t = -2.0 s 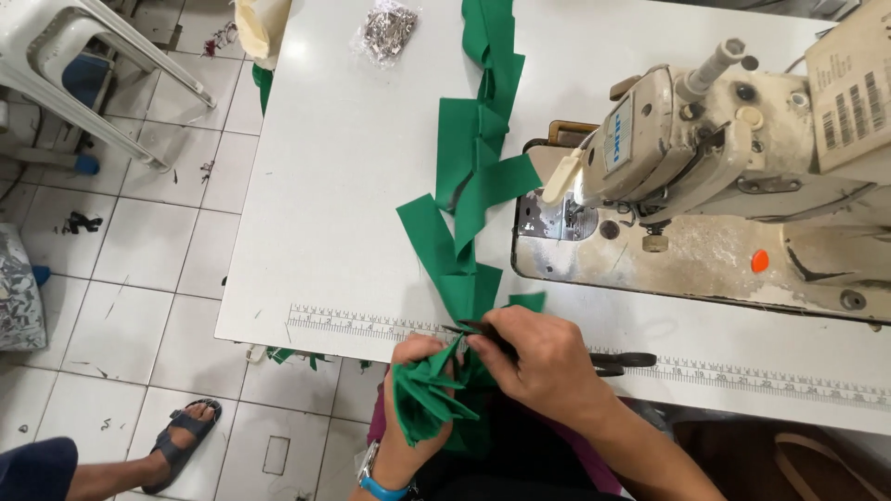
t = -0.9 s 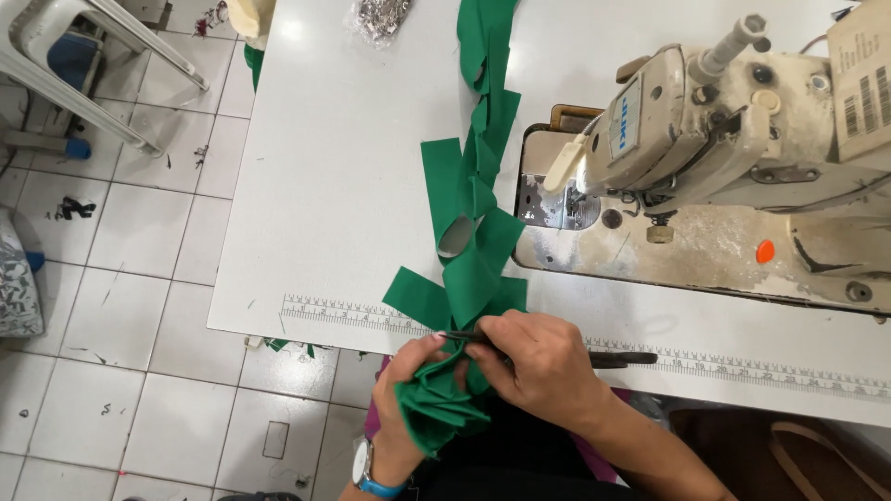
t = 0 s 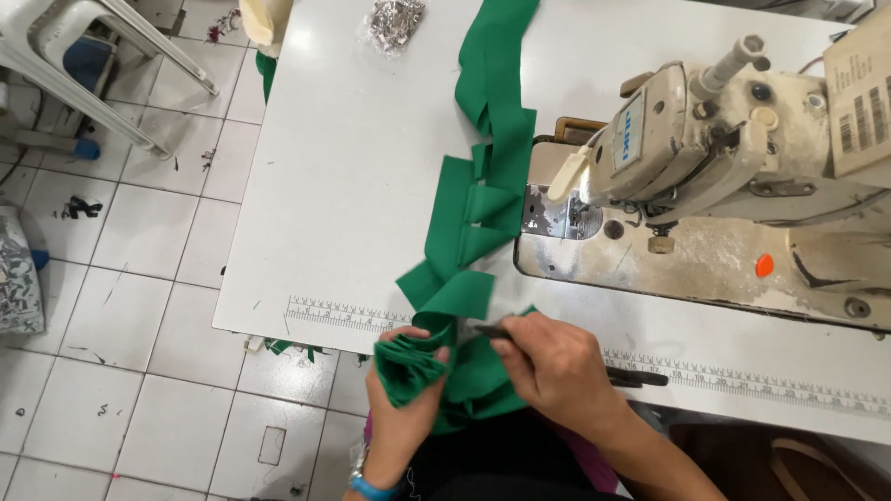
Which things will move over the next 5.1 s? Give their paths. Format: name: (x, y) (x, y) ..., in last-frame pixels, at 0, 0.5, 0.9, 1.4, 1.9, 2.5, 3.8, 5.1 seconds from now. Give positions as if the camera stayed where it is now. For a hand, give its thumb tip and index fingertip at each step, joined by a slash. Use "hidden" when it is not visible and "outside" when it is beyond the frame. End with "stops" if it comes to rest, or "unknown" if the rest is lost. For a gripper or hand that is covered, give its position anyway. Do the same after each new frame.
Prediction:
black scissors: (571, 358) (519, 379) (528, 386) (558, 364) (550, 363) (556, 361) (569, 363) (583, 364)
bundle of green fabric strips: (412, 367) (310, 464) (401, 402) (402, 408) (434, 365) (414, 409) (451, 369) (409, 424)
chain of stitched green fabric strips: (480, 188) (426, 207) (444, 204) (459, 190) (475, 185) (467, 190) (485, 165) (497, 175)
left hand: (443, 358)/(428, 350) (353, 417)/(339, 415) (439, 389)/(406, 342) (434, 374)/(420, 365) (460, 345)/(448, 312) (443, 382)/(431, 378) (477, 340)/(467, 313) (443, 374)/(443, 368)
right hand: (498, 345)/(503, 334) (438, 386)/(451, 373) (442, 385)/(454, 370) (486, 350)/(489, 341) (465, 354)/(477, 344) (477, 350)/(488, 336) (482, 354)/(490, 338) (503, 350)/(508, 337)

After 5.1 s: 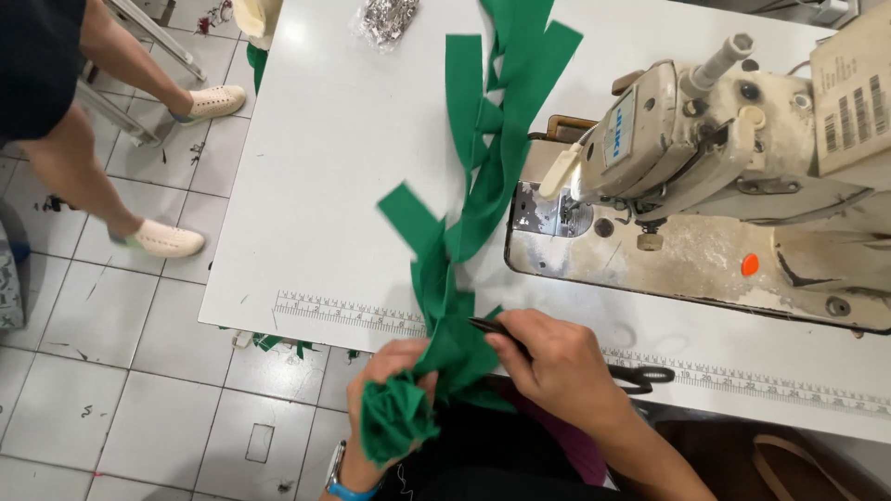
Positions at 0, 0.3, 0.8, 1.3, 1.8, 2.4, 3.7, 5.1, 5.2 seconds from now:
black scissors: (571, 356) (556, 359) (560, 366) (559, 347) (559, 355) (550, 353) (559, 355) (557, 373) (558, 373)
bundle of green fabric strips: (397, 416) (400, 416) (424, 381) (387, 397) (440, 350) (402, 378) (369, 394) (476, 390) (476, 388)
chain of stitched green fabric strips: (487, 167) (492, 174) (497, 176) (495, 177) (495, 170) (488, 181) (473, 187) (504, 189) (505, 190)
left hand: (432, 366)/(432, 360) (450, 379)/(432, 371) (456, 347)/(445, 343) (421, 364)/(414, 340) (472, 332)/(447, 293) (437, 341)/(440, 333) (427, 372)/(446, 366) (473, 359)/(471, 353) (472, 357)/(468, 351)
right hand: (492, 342)/(498, 329) (472, 350)/(486, 338) (475, 358)/(484, 347) (471, 334)/(488, 330) (474, 339)/(479, 325) (488, 343)/(484, 343) (480, 348)/(490, 337) (504, 356)/(511, 347) (506, 357)/(510, 350)

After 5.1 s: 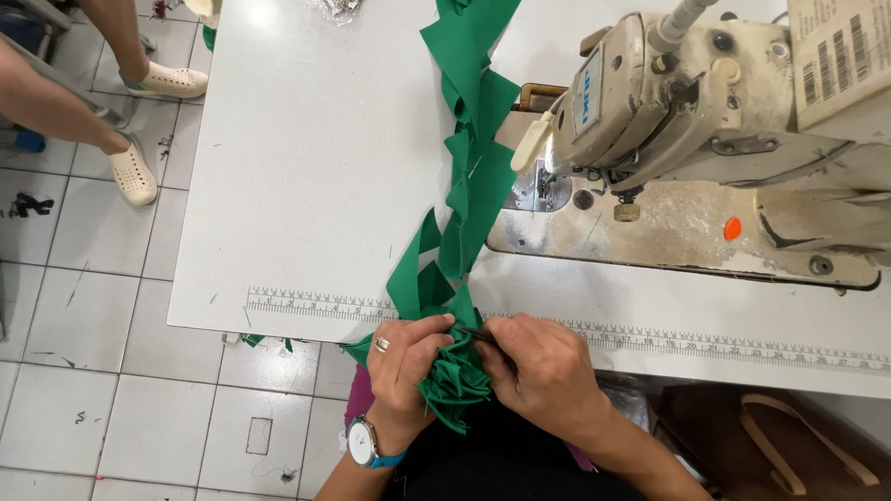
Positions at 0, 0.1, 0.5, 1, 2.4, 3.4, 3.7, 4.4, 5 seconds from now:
black scissors: (536, 355) (537, 355) (543, 343) (550, 330) (539, 360) (551, 359) (536, 358) (550, 358) (563, 360)
bundle of green fabric strips: (452, 379) (453, 376) (362, 381) (407, 337) (407, 354) (379, 415) (402, 379) (357, 422) (357, 439)
chain of stitched green fabric strips: (471, 167) (472, 167) (464, 159) (464, 150) (453, 155) (438, 177) (447, 175) (429, 187) (431, 182)
left hand: (447, 347)/(447, 341) (446, 345)/(444, 339) (411, 346)/(405, 325) (449, 330)/(419, 284) (446, 340)/(417, 296) (420, 375)/(411, 352) (433, 379)/(418, 333) (421, 396)/(420, 380) (400, 449)/(401, 406)
right hand: (481, 342)/(488, 332) (483, 343)/(487, 334) (466, 325)/(471, 319) (465, 310)/(474, 301) (448, 350)/(457, 341) (463, 354)/(476, 343) (453, 356)/(462, 343) (479, 355)/(477, 347) (468, 390)/(442, 378)

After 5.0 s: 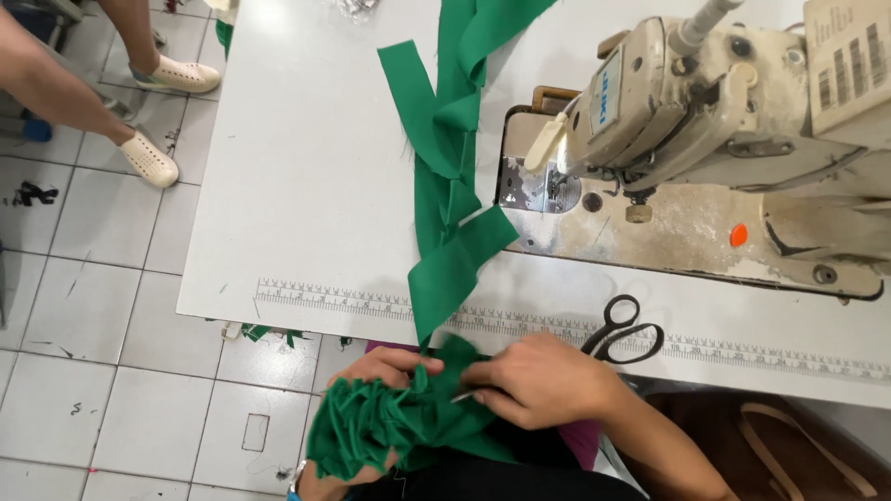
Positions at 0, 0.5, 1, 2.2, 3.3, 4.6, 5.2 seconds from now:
black scissors: (571, 356) (547, 357) (543, 367) (550, 361) (567, 367) (694, 249) hidden
bundle of green fabric strips: (369, 426) (402, 428) (414, 391) (430, 366) (399, 435) (414, 341) (407, 324)
chain of stitched green fabric strips: (448, 174) (444, 182) (453, 181) (451, 168) (463, 193) (472, 124) (472, 124)
left hand: (412, 436)/(412, 396) (423, 445)/(433, 389) (452, 374)/(442, 353) (446, 368)/(434, 313) (436, 414)/(443, 400) (431, 347)/(421, 333) (428, 324)/(434, 303)
right hand: (476, 383)/(449, 371) (459, 361)/(469, 351) (462, 367)/(462, 360) (468, 349)/(473, 339) (483, 365)/(490, 356) (663, 248)/(645, 225) (516, 315)/(484, 264)

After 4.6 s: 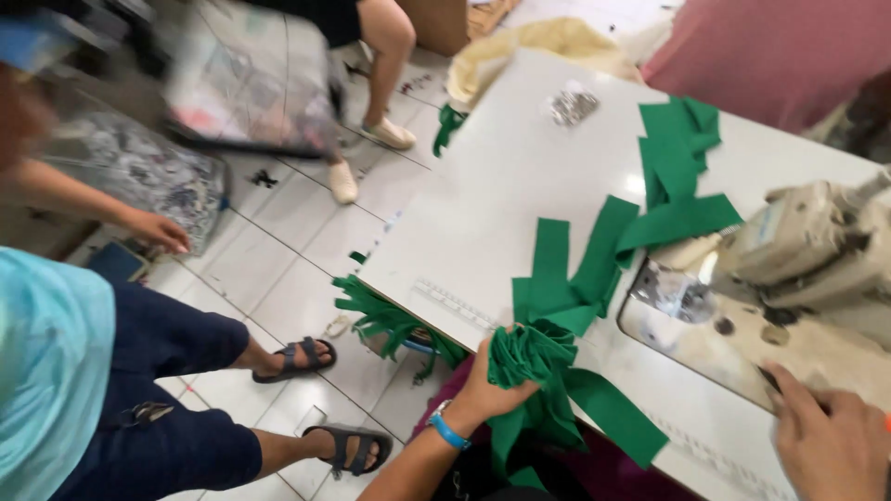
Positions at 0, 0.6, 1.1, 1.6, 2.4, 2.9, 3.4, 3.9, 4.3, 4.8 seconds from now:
black scissors: (828, 415) hidden hidden (856, 329) (860, 449) (690, 396) (714, 403) (692, 394) (712, 409) (686, 397)
bundle of green fabric strips: (530, 359) (531, 343) (533, 339) (524, 343) (502, 363) (536, 391) (535, 391) (563, 378) (560, 402) (569, 408)
chain of stitched green fabric strips: (620, 237) (620, 237) (620, 237) (620, 237) (620, 233) (623, 244) (622, 253) (622, 251) (630, 264) (630, 264)
left hand: (544, 369)/(538, 356) (549, 348)/(557, 337) (547, 347)/(529, 355) (544, 362)/(534, 359) (535, 380)/(539, 359) (575, 392)/(572, 385) (574, 386)/(565, 367) (582, 391)/(582, 321) (578, 380)/(581, 366) (591, 401)/(594, 393)
right hand: (790, 400)/(774, 368) (628, 367)/(616, 314) unknown

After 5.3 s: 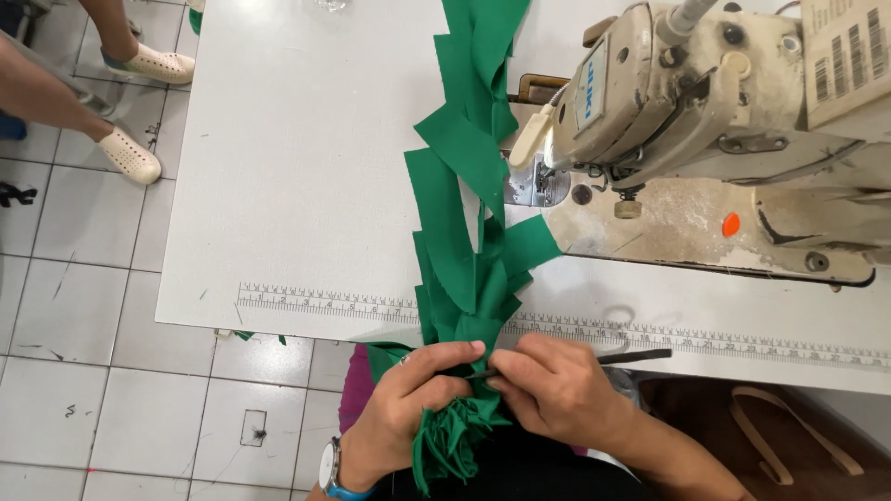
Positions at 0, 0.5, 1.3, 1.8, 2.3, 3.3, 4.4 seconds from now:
black scissors: (568, 363) (590, 335) (566, 346) (554, 355) (557, 366) (574, 368) (538, 360)
bundle of green fabric strips: (457, 436) (444, 437) (429, 397) (418, 445) (234, 257) (297, 180) (297, 180)
chain of stitched green fabric strips: (466, 188) hidden (499, 195) (432, 281) (392, 297) (486, 261) (467, 244)
left hand: (468, 396)/(465, 392) (455, 393)/(454, 395) (483, 385)/(453, 353) (441, 409)/(447, 412) (269, 238)/(217, 171) (464, 369)/(474, 349) (462, 361)/(457, 313)
right hand: (494, 375)/(496, 359) (514, 331)/(511, 324) (510, 349)/(485, 349) (488, 383)/(468, 338) (478, 399)/(492, 389) (491, 384)/(491, 347) (480, 357)/(485, 349)

